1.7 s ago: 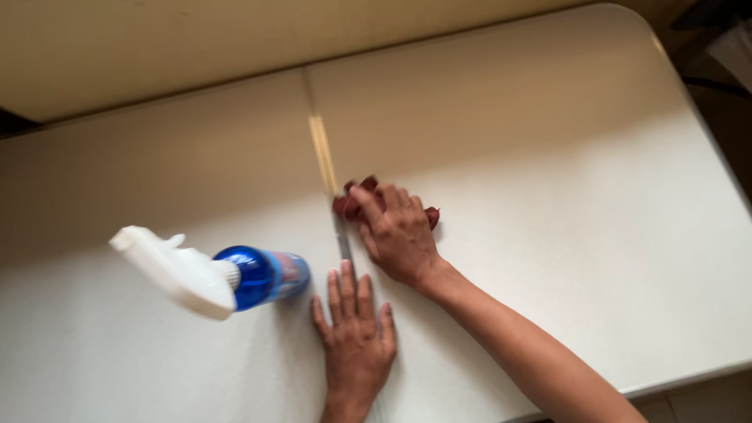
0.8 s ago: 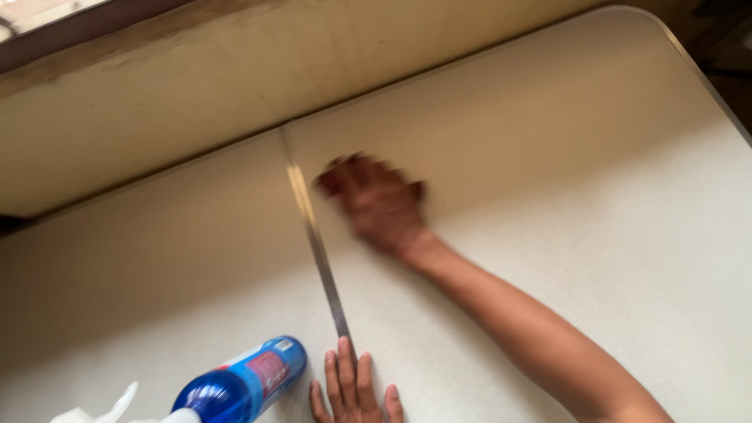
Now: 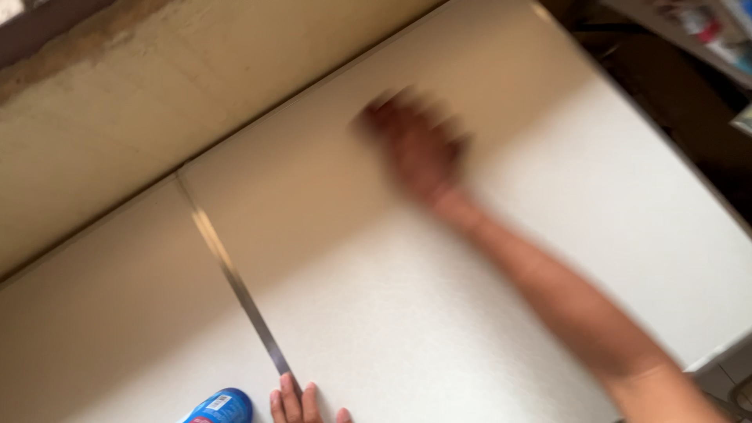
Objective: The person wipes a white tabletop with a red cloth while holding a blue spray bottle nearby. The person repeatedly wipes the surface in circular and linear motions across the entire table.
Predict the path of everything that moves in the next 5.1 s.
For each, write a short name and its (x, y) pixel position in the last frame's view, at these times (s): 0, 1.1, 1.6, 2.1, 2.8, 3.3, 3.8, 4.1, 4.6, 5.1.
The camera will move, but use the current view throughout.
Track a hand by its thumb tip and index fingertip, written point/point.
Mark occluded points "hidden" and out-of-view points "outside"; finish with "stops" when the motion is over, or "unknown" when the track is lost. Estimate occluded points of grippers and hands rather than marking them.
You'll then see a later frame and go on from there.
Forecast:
red cloth: (394, 123) (391, 381) (689, 255) (441, 397) outside (588, 196) (415, 365) (595, 208) (367, 388) (487, 288)
left hand: (339, 404)/(306, 386) (343, 390)/(310, 369) (339, 393)/(307, 371) (346, 397)/(313, 373) (346, 400)/(312, 376) (347, 401)/(314, 375) (344, 406)/(311, 380) (347, 407)/(315, 379) (349, 408)/(316, 380) (349, 416)/(317, 387)
right hand: (375, 151)/(377, 130) (393, 402)/(385, 367) (677, 258)/(686, 245) (445, 404)/(435, 386) outside (574, 210)/(588, 194) (427, 374)/(413, 359) (579, 220)/(584, 201) (384, 400)/(370, 368) (486, 303)/(494, 275)

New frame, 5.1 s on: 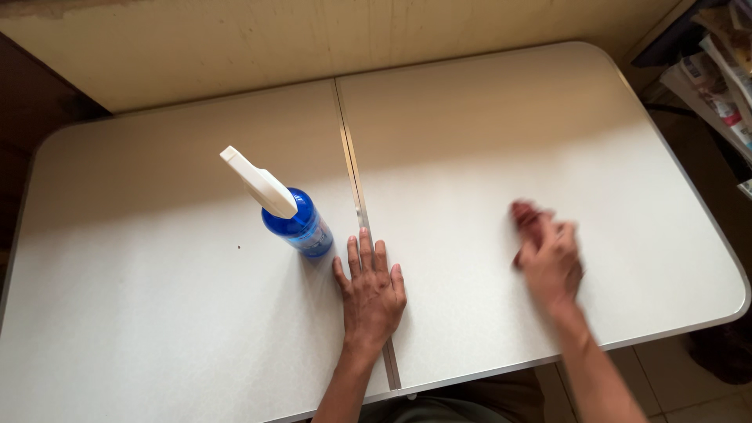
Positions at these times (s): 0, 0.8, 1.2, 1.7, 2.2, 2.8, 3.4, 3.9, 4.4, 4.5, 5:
red cloth: (530, 226) (452, 210) (440, 247) (415, 211) (395, 179) (412, 139) (489, 314) (454, 108) (645, 253) (693, 251) (460, 273)
right hand: (526, 236)/(540, 218) (457, 225)/(457, 199) (462, 264)/(445, 242) (407, 223)/(409, 213) (410, 184)/(390, 182) (417, 146)/(404, 143) (486, 325)/(478, 315) (447, 127)/(457, 98) (634, 261)/(645, 245) (674, 252)/(692, 242) (458, 283)/(458, 273)

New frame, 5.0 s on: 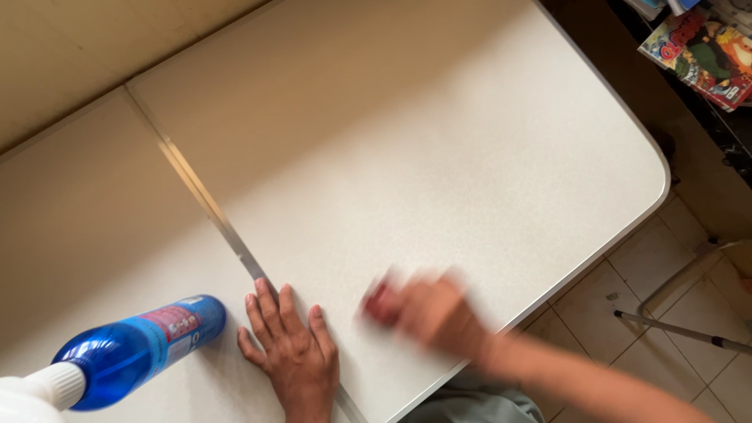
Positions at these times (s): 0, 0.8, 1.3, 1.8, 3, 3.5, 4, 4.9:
red cloth: (389, 302) (350, 328) (531, 80) (342, 206) outside (214, 134) outside (504, 23)
right hand: (390, 314)/(387, 303) (346, 344)/(344, 322) (514, 80)/(522, 72) (340, 217)/(345, 203) outside (219, 136)/(213, 115) outside (496, 24)/(508, 19)

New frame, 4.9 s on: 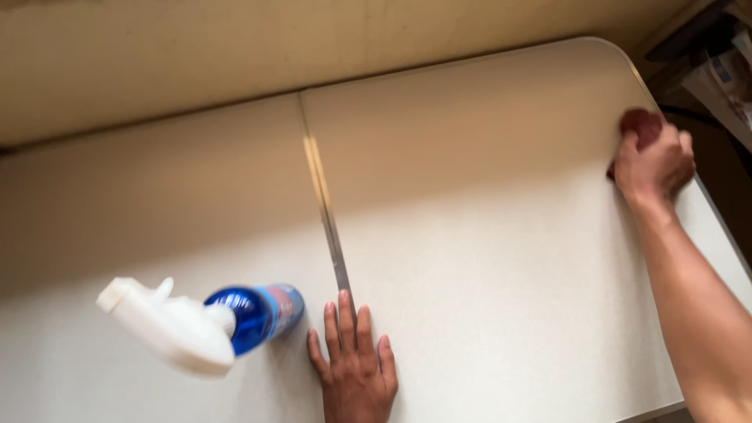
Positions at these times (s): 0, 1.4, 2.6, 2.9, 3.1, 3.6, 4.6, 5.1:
red cloth: (638, 132) (398, 328) (691, 289) (559, 273) (424, 331) (671, 184) (574, 88) (379, 122)
right hand: (630, 130)/(643, 129) (395, 339)/(399, 323) (676, 287)/(680, 283) (550, 275)/(553, 275) (424, 340)/(427, 326) (659, 175)/(664, 186) (581, 74)/(581, 75) (370, 131)/(374, 121)

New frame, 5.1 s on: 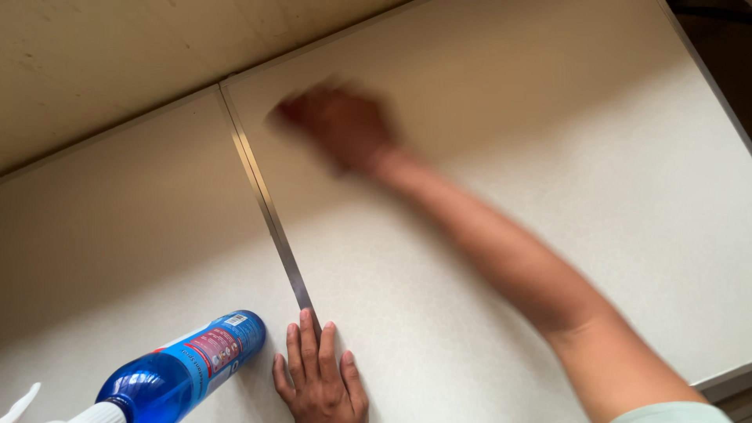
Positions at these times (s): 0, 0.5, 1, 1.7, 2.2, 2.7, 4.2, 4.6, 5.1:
red cloth: (305, 114) (534, 4) (273, 113) (362, 143) (619, 122) (369, 383) (629, 199) (378, 340) (629, 116)
left hand: (344, 354)/(324, 324) (348, 353)/(328, 323) (349, 354)/(327, 325) (346, 354)/(323, 324) (341, 356)/(321, 326) (344, 358)/(324, 325) (331, 368)/(314, 334) (331, 362)/(309, 330) (343, 362)/(308, 332)
right hand: (295, 127)/(301, 112) outside (254, 130)/(257, 114) (333, 154)/(336, 138) (611, 114)/(615, 116) (375, 399)/(381, 371) (613, 190)/(627, 201) (377, 349)/(374, 330) (621, 116)/(632, 118)

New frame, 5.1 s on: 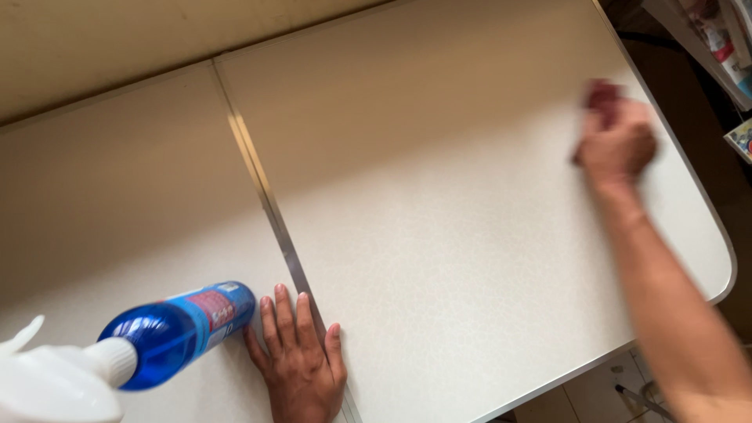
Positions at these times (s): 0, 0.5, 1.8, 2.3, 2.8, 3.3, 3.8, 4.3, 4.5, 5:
red cloth: (602, 108) (378, 179) (573, 16) (293, 79) (571, 30) (337, 207) (637, 203) (386, 413) (517, 310) (463, 313)
right hand: (595, 107)/(604, 110) (382, 191)/(372, 175) outside (284, 94)/(288, 74) (567, 15)/(576, 10) (331, 219)/(336, 198) (615, 204)/(633, 206) outside/(378, 398) (504, 322)/(499, 297) (466, 324)/(454, 300)

